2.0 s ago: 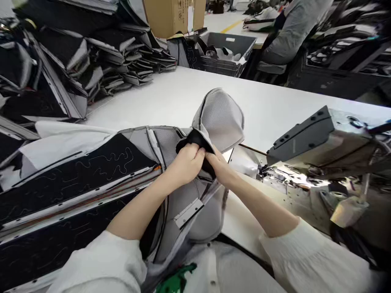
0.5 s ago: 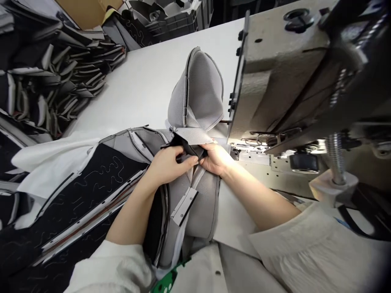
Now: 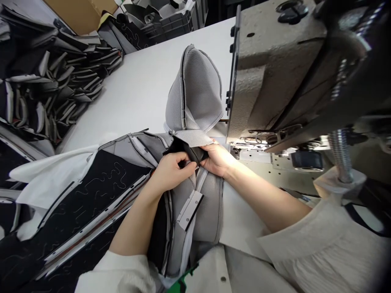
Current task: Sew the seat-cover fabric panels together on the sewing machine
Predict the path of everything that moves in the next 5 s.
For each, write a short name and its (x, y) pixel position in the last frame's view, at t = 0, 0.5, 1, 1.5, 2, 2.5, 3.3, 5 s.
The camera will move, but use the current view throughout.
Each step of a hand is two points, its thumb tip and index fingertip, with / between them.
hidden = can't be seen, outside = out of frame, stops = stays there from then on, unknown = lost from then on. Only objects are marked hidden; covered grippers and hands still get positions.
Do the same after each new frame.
gray and black seat cover: (168, 186) (167, 181) (165, 180) (166, 180) (165, 180) (166, 179) (161, 181) (142, 205)
left hand: (194, 162)/(185, 170) (194, 164)/(189, 168) (192, 168)/(193, 168) (193, 169)/(189, 171) (193, 170)/(192, 170) (193, 169)/(191, 169) (203, 171)/(200, 172) unknown
right hand: (193, 140)/(197, 137) (193, 151)/(192, 146) (194, 149)/(195, 147) (194, 150)/(196, 147) (193, 149)/(195, 147) (194, 150)/(196, 146) (189, 144)/(196, 142) (165, 131)/(176, 129)

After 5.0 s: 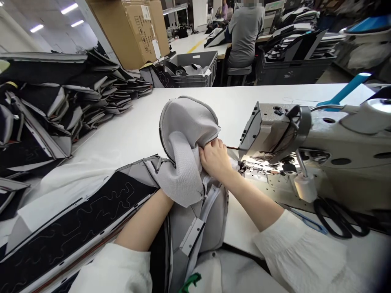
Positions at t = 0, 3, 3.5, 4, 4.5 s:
gray and black seat cover: (171, 203) (160, 204) (160, 195) stops
right hand: (200, 148)/(204, 148) (179, 172)/(178, 165) (176, 174)/(177, 175) (178, 165)/(177, 166) (177, 171)/(178, 170)

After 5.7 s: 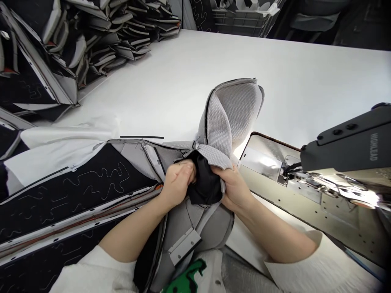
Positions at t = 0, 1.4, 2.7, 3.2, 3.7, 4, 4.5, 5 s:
gray and black seat cover: (170, 191) (173, 189) (161, 209) (157, 211) (154, 225) (161, 219) (174, 195) (187, 193)
right hand: (207, 164)/(206, 160) (208, 164)/(201, 158) (207, 203)/(197, 173) unknown

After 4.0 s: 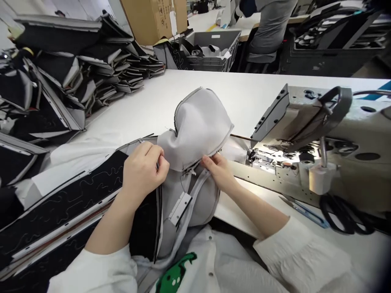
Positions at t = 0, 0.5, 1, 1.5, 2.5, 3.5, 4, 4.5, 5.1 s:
gray and black seat cover: (164, 186) (171, 172) (179, 167) (175, 165) (175, 162) (159, 165) (168, 153) (186, 162) (191, 154)
left hand: (159, 156)/(163, 159) (200, 151)/(195, 156) (207, 153)/(197, 154) (202, 149)/(193, 154) (207, 144)/(197, 151) (202, 134)/(182, 137) (213, 160)/(210, 160) (214, 161)/(216, 167) (227, 150)/(235, 148)
right hand: (203, 156)/(199, 154) (207, 156)/(204, 152) (209, 153)/(207, 155) (207, 150)/(204, 156) (209, 146)/(208, 152) (169, 228)/(175, 191) (180, 187)/(182, 179) (235, 174)/(227, 161) (226, 162)/(224, 155)

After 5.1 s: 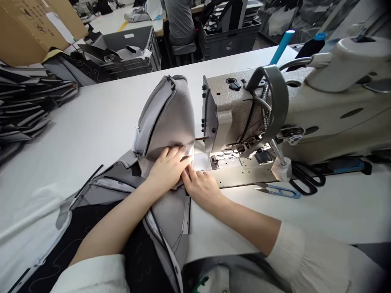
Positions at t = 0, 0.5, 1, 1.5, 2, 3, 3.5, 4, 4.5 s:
gray and black seat cover: (144, 195) (167, 213) (171, 219) (171, 213) (168, 216) (172, 211) (171, 211) (172, 211) (172, 207)
left hand: (184, 165)/(192, 157) (206, 170)/(204, 165) (211, 175)/(211, 165) (220, 188)/(213, 174) (211, 190)/(212, 184) (210, 183)/(213, 180) (208, 183)/(214, 172) (209, 182)/(214, 172) (211, 177)/(214, 170)
right hand: (190, 178)/(185, 169) (218, 185)/(207, 174) (227, 188)/(214, 177) (225, 186)/(215, 176) (222, 190)/(217, 182) (246, 174)/(237, 166) (253, 161)/(248, 158) unknown

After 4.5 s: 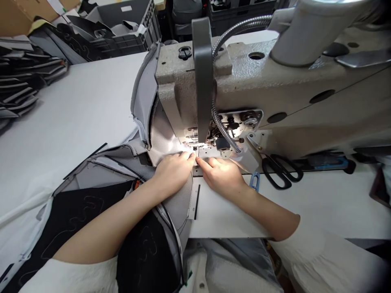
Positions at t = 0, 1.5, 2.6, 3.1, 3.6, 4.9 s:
left hand: (187, 164)/(193, 157) (191, 166)/(191, 166) (186, 159)/(193, 163) (186, 158)/(193, 160) (186, 167)/(177, 171) (183, 155)/(184, 156)

